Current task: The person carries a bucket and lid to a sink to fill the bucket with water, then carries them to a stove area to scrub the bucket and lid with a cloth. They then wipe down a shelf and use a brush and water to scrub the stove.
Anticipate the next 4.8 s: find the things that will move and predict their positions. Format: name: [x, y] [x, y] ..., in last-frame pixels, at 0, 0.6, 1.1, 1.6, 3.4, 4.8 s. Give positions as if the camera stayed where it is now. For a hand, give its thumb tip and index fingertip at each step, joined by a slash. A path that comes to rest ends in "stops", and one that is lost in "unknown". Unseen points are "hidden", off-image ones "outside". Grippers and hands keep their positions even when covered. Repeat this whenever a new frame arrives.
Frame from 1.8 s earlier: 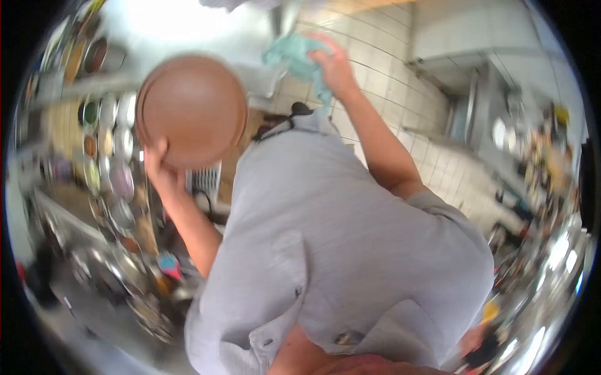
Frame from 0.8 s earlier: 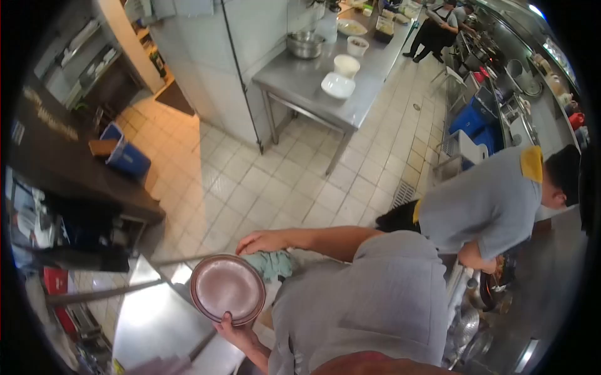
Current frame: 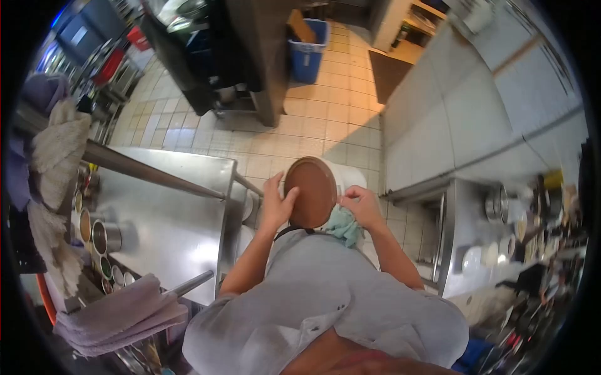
round brown lid: [311, 192] [249, 113] [170, 110] [134, 125] [98, 80] [130, 28]
white plastic bucket: [347, 178] [274, 98] [202, 83] [130, 81] [102, 67] [140, 19]
light green cloth: [343, 225] [283, 127] [232, 77] [150, 70] [131, 72] [135, 12]
left hand: [293, 188]/[283, 174] [265, 123]/[258, 124] [162, 129]/[160, 127] [115, 122]/[125, 118] [97, 72]/[98, 74] [136, 20]/[138, 20]
right hand: [337, 202]/[341, 203] [270, 115]/[276, 115] [218, 69]/[222, 71] [143, 65]/[145, 65] [132, 65]/[136, 67] [137, 9]/[140, 7]

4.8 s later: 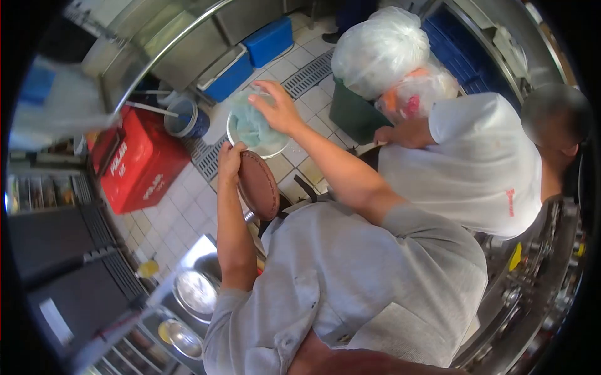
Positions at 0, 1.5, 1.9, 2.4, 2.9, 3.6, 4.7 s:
round brown lid: [257, 185] [262, 17] outside [210, 2] outside outside [283, 15]
white plastic bucket: [257, 133] [284, 1] outside outside outside outside [248, 15]
light green cloth: [252, 119] [283, 4] outside outside outside outside [253, 15]
left hand: [243, 146]/[241, 144] outside/[270, 3] outside outside outside outside [260, 12]/[260, 14]
right hand: [255, 97]/[259, 85] [313, 38]/[315, 41] [306, 36]/[306, 38] [305, 31]/[306, 34] [316, 5]/[315, 7] [316, 5]/[317, 7] outside

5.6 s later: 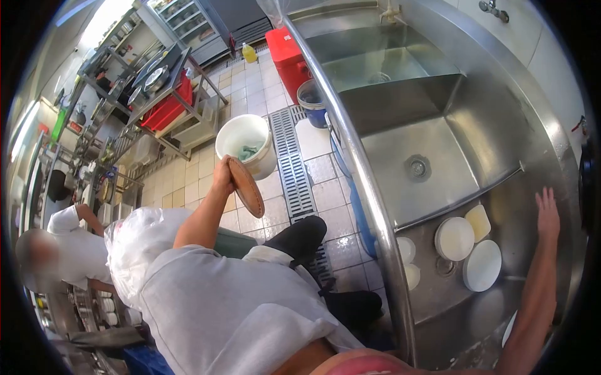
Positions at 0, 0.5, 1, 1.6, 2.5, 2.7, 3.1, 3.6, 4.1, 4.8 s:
round brown lid: [246, 187] [261, 202] [263, 202] [265, 202] [266, 201] [267, 198] [259, 197] [270, 221] [294, 264] [306, 286]
white plastic bucket: [246, 146] [269, 167] [278, 167] [289, 167] [295, 168] [297, 165] [291, 164] [314, 230] [335, 290] [342, 306]
light green cloth: [247, 152] [271, 173] [278, 172] [289, 171] [289, 173] [294, 169] [287, 168] [319, 236] [340, 281] [350, 297]
left hand: [228, 154]/[237, 157] [251, 169]/[259, 174] unknown
right hand: [554, 203]/[551, 190] [471, 374]/[480, 361] unknown

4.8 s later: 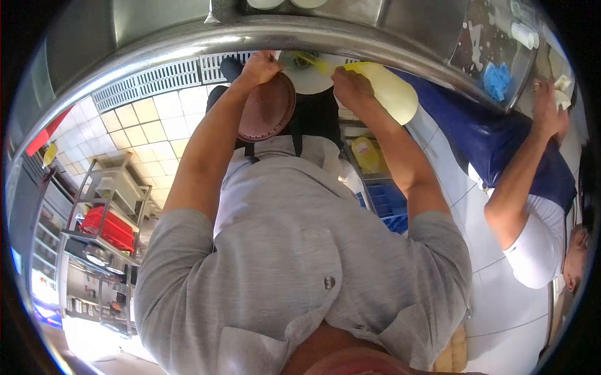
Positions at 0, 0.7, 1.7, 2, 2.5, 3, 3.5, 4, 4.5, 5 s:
round brown lid: [267, 107] [269, 104] [280, 109] [256, 126] [240, 134] [219, 138] [135, 223] [32, 210] hidden hidden
white plastic bucket: [307, 72] [314, 72] [330, 83] [303, 81] [260, 80] [211, 83] [84, 187] hidden hidden hidden
light green cloth: [300, 60] [302, 62] hidden hidden hidden [233, 79] [91, 185] hidden hidden hidden
yellow detergent jug: [385, 91] [396, 97] hidden hidden hidden hidden hidden hidden hidden hidden
left hand: [283, 65]/[280, 59] [284, 63]/[280, 55] [292, 68]/[289, 66] [253, 82]/[252, 78] [221, 89]/[219, 85] [194, 105]/[195, 100] [98, 212]/[100, 202] unknown
right hand: [336, 81]/[341, 83] [358, 87]/[361, 86] [510, 63]/[508, 51] [538, 59]/[524, 36] [527, 63]/[518, 42] [552, 88]/[546, 66] [324, 96]/[326, 107] unknown

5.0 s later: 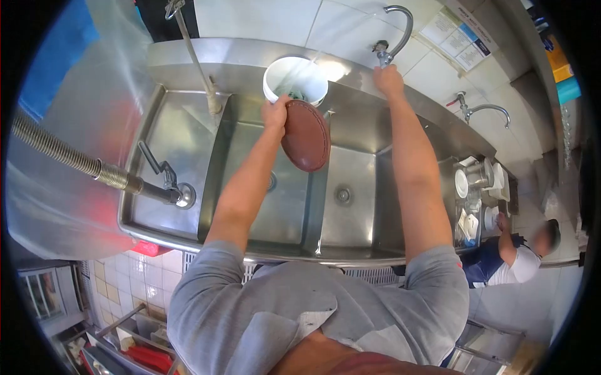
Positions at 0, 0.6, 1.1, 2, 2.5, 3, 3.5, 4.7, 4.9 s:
round brown lid: [305, 135] [290, 148] [293, 147] [292, 146] [292, 144] [290, 142] [289, 144] [292, 145] [295, 144]
white plastic bucket: [295, 81] [280, 96] [281, 95] [280, 96] [278, 96] [272, 96] [272, 97] [278, 97] [282, 95]
light green cloth: [297, 94] [276, 108] [277, 108] [277, 108] [275, 106] [269, 105] [270, 106] hidden hidden
left hand: [287, 97]/[287, 98] [272, 113]/[272, 114] [273, 113]/[273, 112] [273, 112]/[271, 113] [270, 112]/[269, 112] [265, 112]/[265, 112] [265, 114]/[265, 114] [270, 113]/[270, 112] [272, 111]/[275, 112]

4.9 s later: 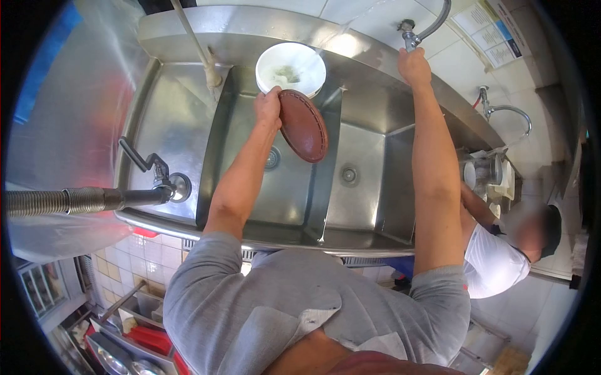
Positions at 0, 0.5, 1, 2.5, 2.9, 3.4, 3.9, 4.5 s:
round brown lid: [303, 126] [313, 116] [318, 113] [246, 241] [207, 233] [195, 222] [195, 227] [196, 227]
white plastic bucket: [291, 69] [313, 58] [336, 76] [238, 177] [167, 186] [154, 175] stops
chrome faucet handle: [409, 45] [419, 48] [425, 49] [410, 57] stops
metal spray nozzle on spring hose: [174, 189] [174, 189] [174, 189] [174, 189] [137, 164] [142, 159] [129, 158] [131, 160]
left hand: [279, 88]/[282, 88] [294, 73]/[300, 73] [319, 74]/[318, 78] [222, 203]/[224, 195] [171, 208]/[173, 208] [158, 198]/[160, 192] stops
right hand: [401, 48]/[414, 57] [405, 55]/[412, 57] [406, 56]/[415, 54] [133, 222]/[141, 123] [76, 160]/[83, 136] [85, 152]/[97, 140] [58, 148]/[76, 139] [60, 148]/[80, 143]

